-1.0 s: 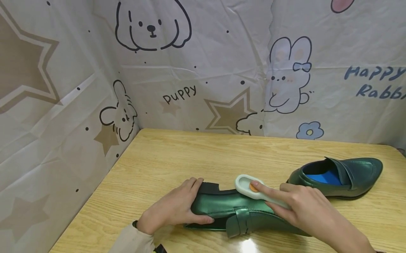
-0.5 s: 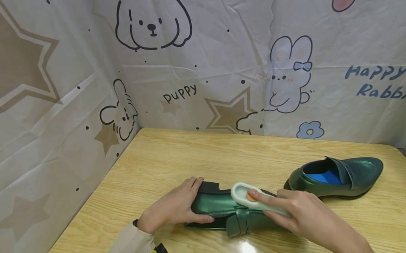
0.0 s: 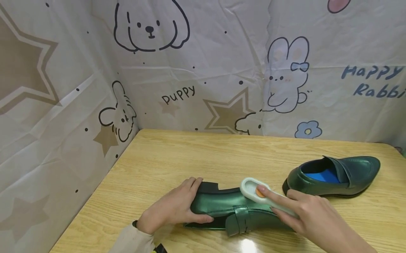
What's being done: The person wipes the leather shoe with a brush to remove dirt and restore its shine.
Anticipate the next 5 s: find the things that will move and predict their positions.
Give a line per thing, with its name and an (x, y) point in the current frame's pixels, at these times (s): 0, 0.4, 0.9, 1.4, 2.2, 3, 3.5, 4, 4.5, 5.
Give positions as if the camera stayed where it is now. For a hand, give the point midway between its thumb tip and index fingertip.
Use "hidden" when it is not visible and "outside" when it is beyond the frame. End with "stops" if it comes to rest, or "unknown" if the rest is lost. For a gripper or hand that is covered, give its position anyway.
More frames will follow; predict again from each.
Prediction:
green leather loafer: (239, 213) (234, 214) (237, 212) (243, 211) (245, 206) (245, 204) (245, 203) stops
mint green shoe brush: (263, 195) (256, 210) (263, 209) (282, 201) (292, 211) (309, 217) (315, 223) (325, 221) (329, 230) (341, 225)
left hand: (203, 193) (203, 194) (204, 193) (209, 196) (209, 188) (208, 187) stops
right hand: (258, 200) (255, 210) (260, 209) (276, 203) (286, 213) (302, 219) (309, 223) (312, 224) (323, 228) (334, 225)

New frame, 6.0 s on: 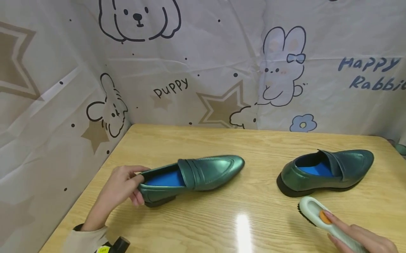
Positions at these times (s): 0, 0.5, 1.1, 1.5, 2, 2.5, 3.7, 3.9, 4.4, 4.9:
green leather loafer: (190, 177) (140, 158) (139, 155) stops
green leather loafer: (329, 177) (329, 177) (329, 177) (329, 177) (329, 177) (330, 176) (259, 188) (261, 190) (272, 192) (276, 180)
mint green shoe brush: (324, 219) (322, 220) (317, 225) (312, 232) (341, 220) (343, 217) (302, 233) (289, 218) (263, 187) (258, 187)
left hand: (146, 170) (102, 157) (100, 157) unknown
right hand: (317, 217) (314, 219) (308, 224) (306, 232) (335, 220) (336, 216) (298, 231) (286, 217) (261, 188) (256, 189)

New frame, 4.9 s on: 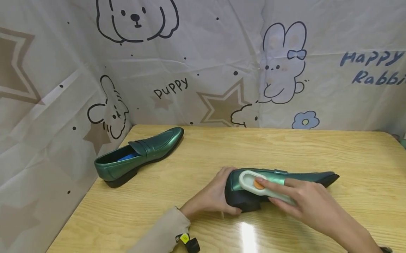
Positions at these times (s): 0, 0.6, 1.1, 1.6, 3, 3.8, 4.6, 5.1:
green leather loafer: (279, 179) (276, 190) (279, 191) (280, 191) (283, 194) (283, 200) (283, 193) (282, 192)
mint green shoe brush: (260, 186) (256, 188) (251, 198) (255, 194) (250, 203) (247, 221) (256, 197) (258, 195)
left hand: (235, 187) (234, 196) (235, 199) (235, 200) (236, 201) (237, 202) (235, 200) (234, 199)
right hand: (258, 189) (255, 192) (250, 202) (251, 201) (248, 208) (248, 219) (254, 205) (255, 204)

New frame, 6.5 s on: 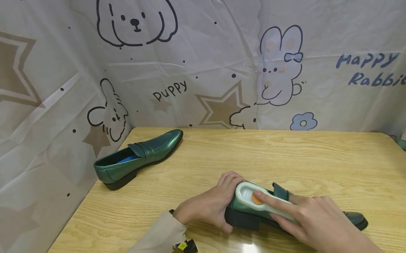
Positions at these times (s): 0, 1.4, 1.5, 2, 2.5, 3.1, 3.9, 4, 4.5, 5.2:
mint green shoe brush: (259, 200) (259, 200) (256, 208) (257, 212) (255, 218) (259, 214) (266, 199) (266, 199) (258, 214) (262, 203)
right hand: (256, 208) (256, 207) (255, 211) (256, 213) (255, 217) (257, 218) (264, 203) (264, 203) (255, 215) (260, 208)

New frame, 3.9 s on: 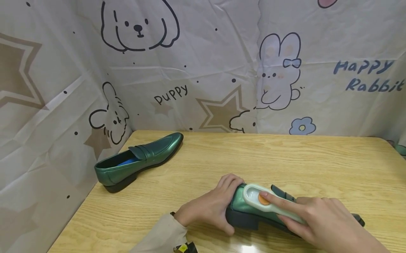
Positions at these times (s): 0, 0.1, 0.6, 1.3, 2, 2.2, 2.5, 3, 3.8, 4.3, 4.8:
green leather loafer: (281, 195) (281, 195) (280, 201) (281, 197) (281, 200) (281, 197) (282, 196) (282, 198) (285, 206) (287, 211) (286, 210)
mint green shoe brush: (265, 201) (265, 201) (257, 216) (261, 206) (256, 214) (263, 207) (265, 204) (268, 210) (268, 223) (272, 221) (268, 224)
right hand: (264, 205) (264, 205) (255, 217) (259, 210) (255, 216) (260, 211) (263, 210) (265, 212) (267, 225) (270, 224) (267, 228)

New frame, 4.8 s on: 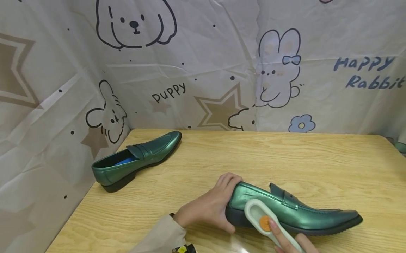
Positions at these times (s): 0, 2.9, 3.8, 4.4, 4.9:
green leather loafer: (285, 209) (287, 206) (273, 195) stops
mint green shoe brush: (267, 224) hidden (306, 209) (293, 214) (289, 218)
left hand: (236, 203) (235, 202) (227, 190) (234, 195) (244, 198)

